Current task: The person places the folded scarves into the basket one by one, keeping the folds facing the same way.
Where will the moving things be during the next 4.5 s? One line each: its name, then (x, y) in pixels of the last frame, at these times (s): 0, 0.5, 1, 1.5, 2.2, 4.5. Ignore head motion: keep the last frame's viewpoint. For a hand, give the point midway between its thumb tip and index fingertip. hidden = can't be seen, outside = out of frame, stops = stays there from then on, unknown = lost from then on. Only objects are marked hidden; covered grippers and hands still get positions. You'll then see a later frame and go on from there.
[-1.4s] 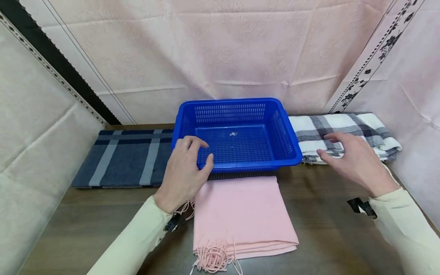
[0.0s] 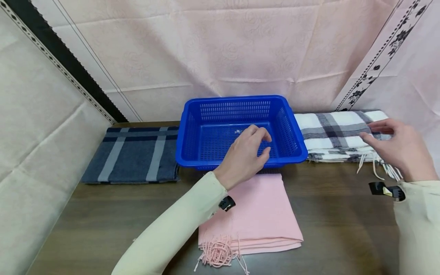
left hand: (269, 145) (288, 141) (307, 137) (320, 136) (334, 146) (316, 134)
right hand: (363, 130) (373, 131) (383, 128) (393, 124) (398, 127) (394, 134)

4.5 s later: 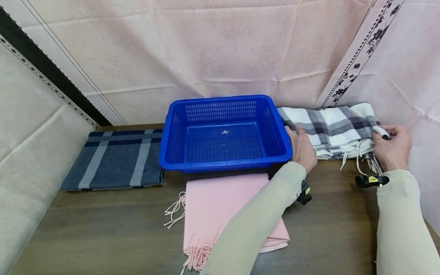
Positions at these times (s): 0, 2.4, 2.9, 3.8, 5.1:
white and grey plaid scarf: (333, 132) (332, 112) (313, 112) (286, 109) (235, 110)
left hand: (301, 133) (295, 106) (275, 105) (238, 104) (190, 110)
right hand: (375, 130) (385, 109) (366, 108) (340, 109) (283, 109)

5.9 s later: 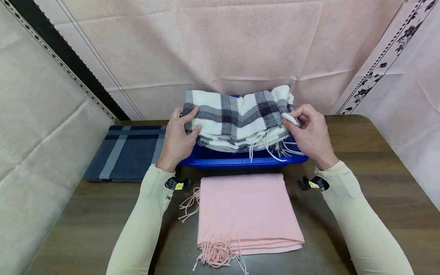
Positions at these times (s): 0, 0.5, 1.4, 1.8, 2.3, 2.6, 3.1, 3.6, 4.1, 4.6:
white and grey plaid scarf: (241, 118) (238, 127) (237, 132) stops
left hand: (199, 115) (200, 122) (200, 127) (201, 131) (212, 134) (217, 134) (220, 130) (217, 133) (220, 136) (223, 134)
right hand: (282, 119) (277, 126) (275, 133) (276, 131) (271, 130) (263, 131) (250, 130) (257, 133) (257, 135) (258, 131)

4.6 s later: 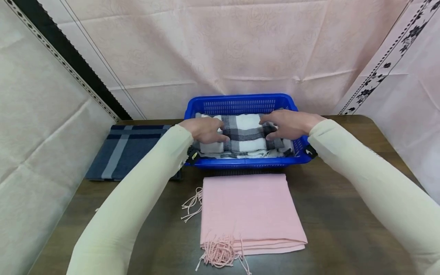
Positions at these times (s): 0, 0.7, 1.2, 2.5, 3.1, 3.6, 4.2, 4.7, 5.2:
pink fringed scarf: (251, 214) (251, 214) (251, 214) (251, 214) (251, 214) (250, 214) (253, 212) (254, 207) (253, 180)
left hand: (226, 134) (206, 141) (202, 172) (209, 197) (208, 195) (207, 193) (204, 189) (202, 180) (197, 157)
right hand: (261, 131) (279, 144) (292, 163) (278, 203) (278, 207) (279, 208) (287, 204) (291, 200) (292, 172)

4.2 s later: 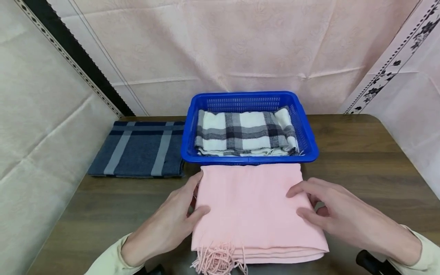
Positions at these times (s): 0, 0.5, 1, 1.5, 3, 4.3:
pink fringed scarf: (256, 212) (257, 207) (257, 179) (251, 150) (244, 106) (245, 126)
left hand: (206, 187) (204, 178) (200, 155) (201, 128) (207, 92) (209, 113)
right hand: (291, 204) (296, 200) (297, 171) (287, 141) (270, 98) (270, 122)

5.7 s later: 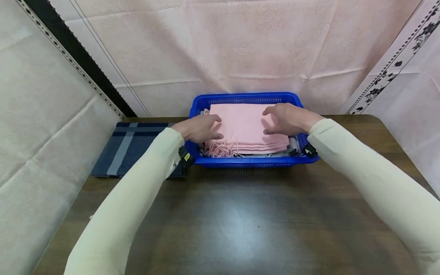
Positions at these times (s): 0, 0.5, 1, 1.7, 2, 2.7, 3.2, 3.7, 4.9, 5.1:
left hand: (221, 129) (199, 127) (175, 138) (155, 136) (147, 135) (124, 135) (114, 145) (112, 153) (106, 154) (105, 152)
right hand: (261, 123) (257, 130) (246, 146) (218, 169) (208, 173) (177, 190) (170, 177) (170, 165) (171, 163) (171, 157)

